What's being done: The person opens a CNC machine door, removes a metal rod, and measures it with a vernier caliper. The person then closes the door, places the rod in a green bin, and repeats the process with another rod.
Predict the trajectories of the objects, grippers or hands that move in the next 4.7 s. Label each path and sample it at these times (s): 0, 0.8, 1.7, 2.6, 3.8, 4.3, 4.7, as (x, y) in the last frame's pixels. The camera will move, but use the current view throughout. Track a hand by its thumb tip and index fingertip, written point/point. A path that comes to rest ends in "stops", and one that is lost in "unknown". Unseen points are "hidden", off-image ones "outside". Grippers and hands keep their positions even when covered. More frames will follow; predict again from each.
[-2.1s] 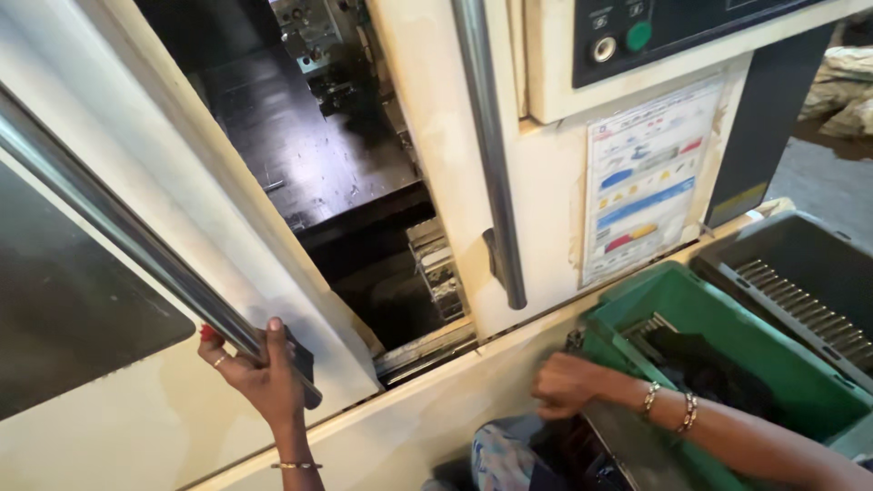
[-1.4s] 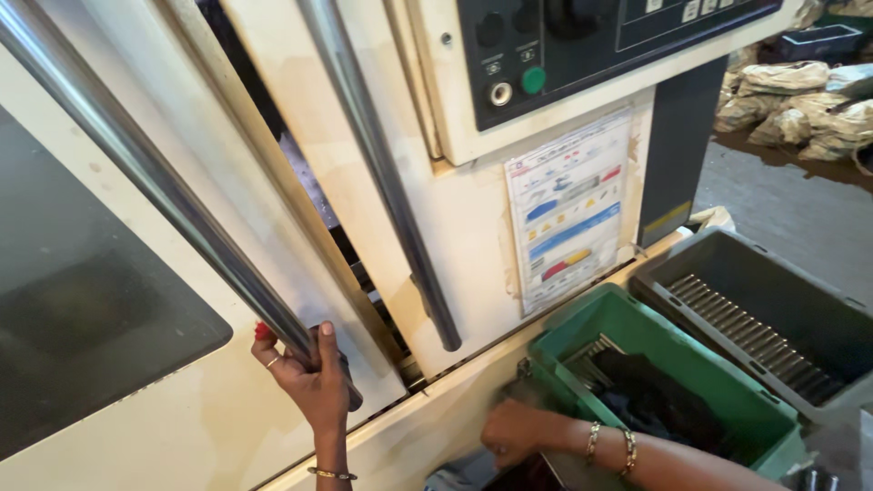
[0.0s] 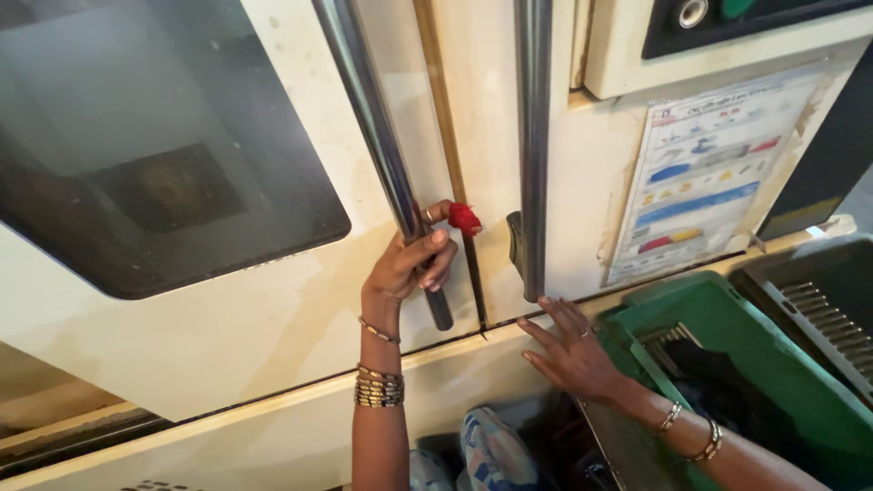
left hand: (440, 232)/(463, 216) (438, 228)/(457, 211) (440, 224)/(448, 206) stops

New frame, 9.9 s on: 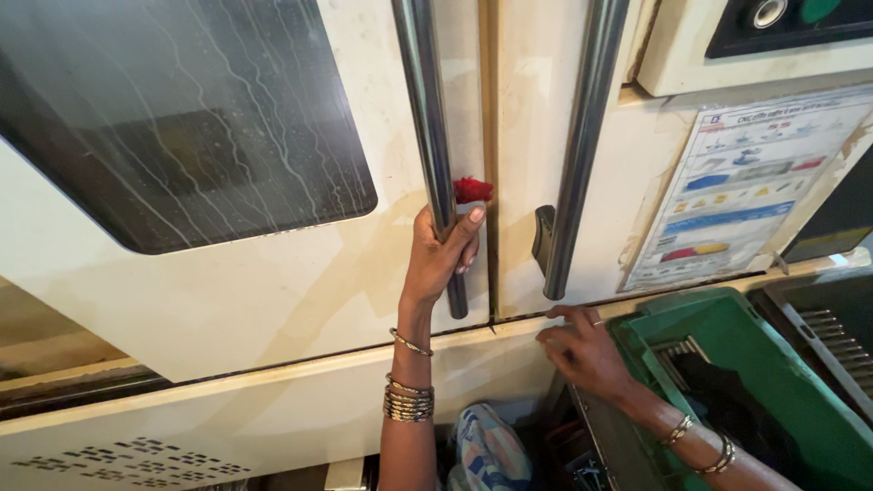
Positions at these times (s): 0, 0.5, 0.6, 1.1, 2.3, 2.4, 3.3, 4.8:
left hand: (481, 209)/(486, 199) (480, 210)/(484, 198) (480, 210)/(484, 196) (482, 209)/(484, 197) (484, 210)/(482, 195) (483, 209)/(481, 199) (481, 208)/(477, 201) (462, 209)/(460, 204)
right hand: (551, 349)/(544, 337) (550, 358)/(543, 326) (554, 365)/(542, 328) (558, 385)/(551, 318) (558, 392)/(549, 322) stops

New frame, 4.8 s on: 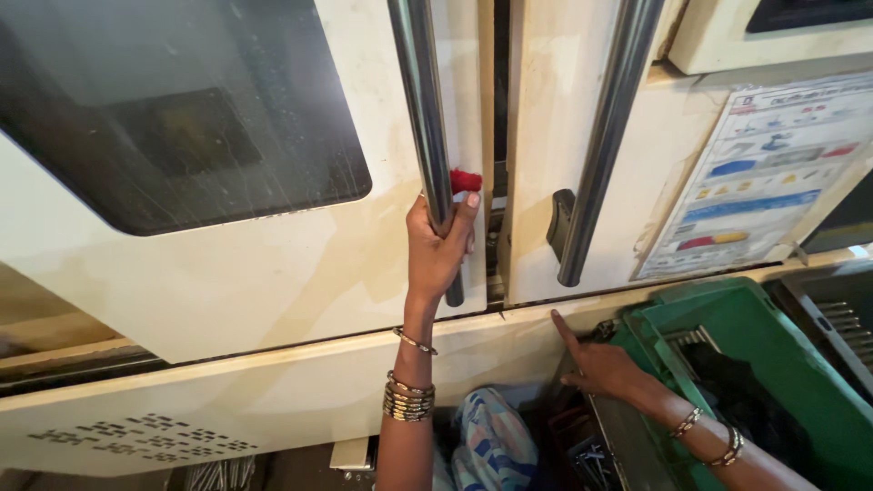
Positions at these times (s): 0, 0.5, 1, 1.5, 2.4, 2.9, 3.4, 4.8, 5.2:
cream sliding machine door with window: (341, 128) (332, 127) (303, 123) (238, 141) (240, 218) (215, 200) (254, 204) (267, 155) (269, 157)
machined steel rod: hidden hidden hidden hidden (414, 97) (414, 97) (414, 97) (414, 97) (453, 87)
steel rod blank: hidden hidden hidden hidden hidden (741, 335) (792, 318) (481, 146) (452, 94)
left hand: (477, 193)/(474, 188) (462, 195)/(458, 188) (423, 191)/(415, 183) (355, 197)/(347, 197) (236, 227)/(232, 233) (266, 228)/(252, 230) (270, 234)/(259, 233) (347, 156)/(336, 153) (358, 170)/(347, 163)
right hand: (565, 382)/(561, 310) (562, 381)/(557, 308) (573, 318)/(580, 314) (689, 353)/(700, 348) (750, 451)/(747, 422) (710, 347)/(724, 350) (778, 333)/(776, 312) (479, 126)/(466, 131) (452, 58)/(437, 65)

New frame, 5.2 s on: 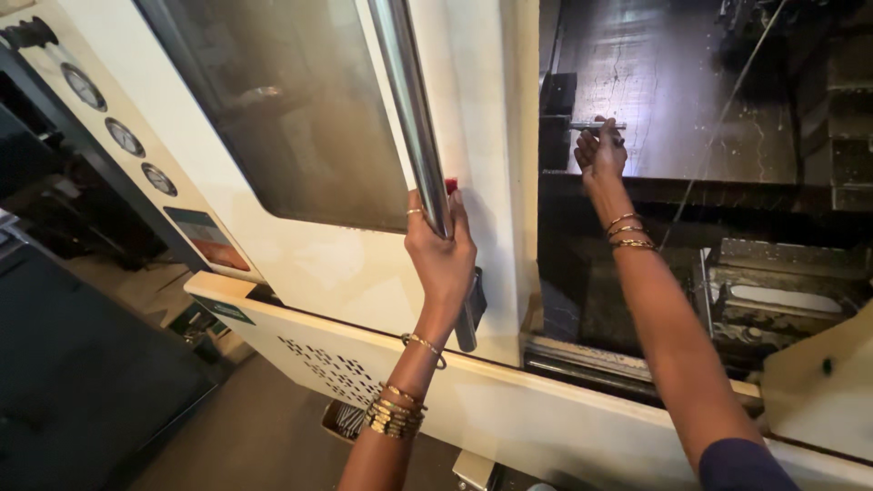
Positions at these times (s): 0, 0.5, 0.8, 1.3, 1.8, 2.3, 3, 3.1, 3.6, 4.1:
cream sliding machine door with window: (375, 166) (374, 172) (375, 173) (378, 175) (379, 172) (386, 169) (389, 169) (382, 167) (399, 162) (516, 170)
machined steel rod: (584, 125) (592, 132) (592, 128) (594, 151) (591, 168) (575, 172) (605, 284) (657, 321) outside outside
left hand: (457, 196)/(449, 186) (452, 204)/(440, 196) (453, 206)/(440, 199) (451, 208)/(440, 206) (454, 204)/(444, 204) (457, 196)/(449, 194) (456, 201)/(452, 207) (448, 212)/(442, 219) (460, 210)/(452, 211) (590, 247)/(557, 228)
right hand: (622, 87)/(603, 93) (646, 101)/(609, 114) (631, 85)/(598, 104) (610, 115)/(617, 103) (580, 155)/(603, 110) (571, 160)/(604, 100) (580, 283)/(590, 233) (611, 298)/(627, 241) outside outside

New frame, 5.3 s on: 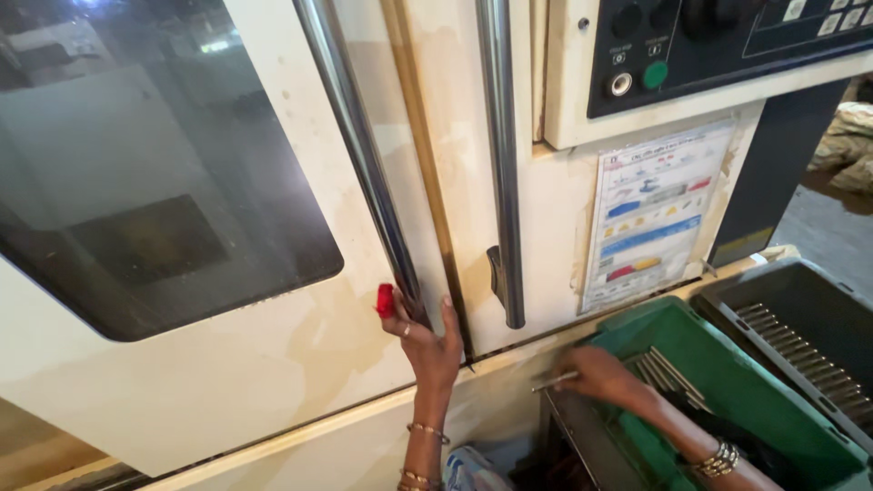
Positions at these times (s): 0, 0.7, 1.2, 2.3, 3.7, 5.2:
cream sliding machine door with window: (300, 202) (326, 219) stops
machined steel rod: (555, 381) (545, 382) (559, 381) (570, 377) (572, 396) (584, 375)
left hand: (443, 301)/(387, 295) (550, 382)/(525, 363) (548, 388)/(518, 362) (566, 403)/(535, 357) (581, 383)/(523, 339) (572, 390)/(553, 355)
right hand: (555, 386)/(555, 375) (562, 388)/(552, 373) (572, 392)/(563, 373) (585, 373)/(571, 360) (578, 364)/(570, 365) (600, 340)/(582, 333)

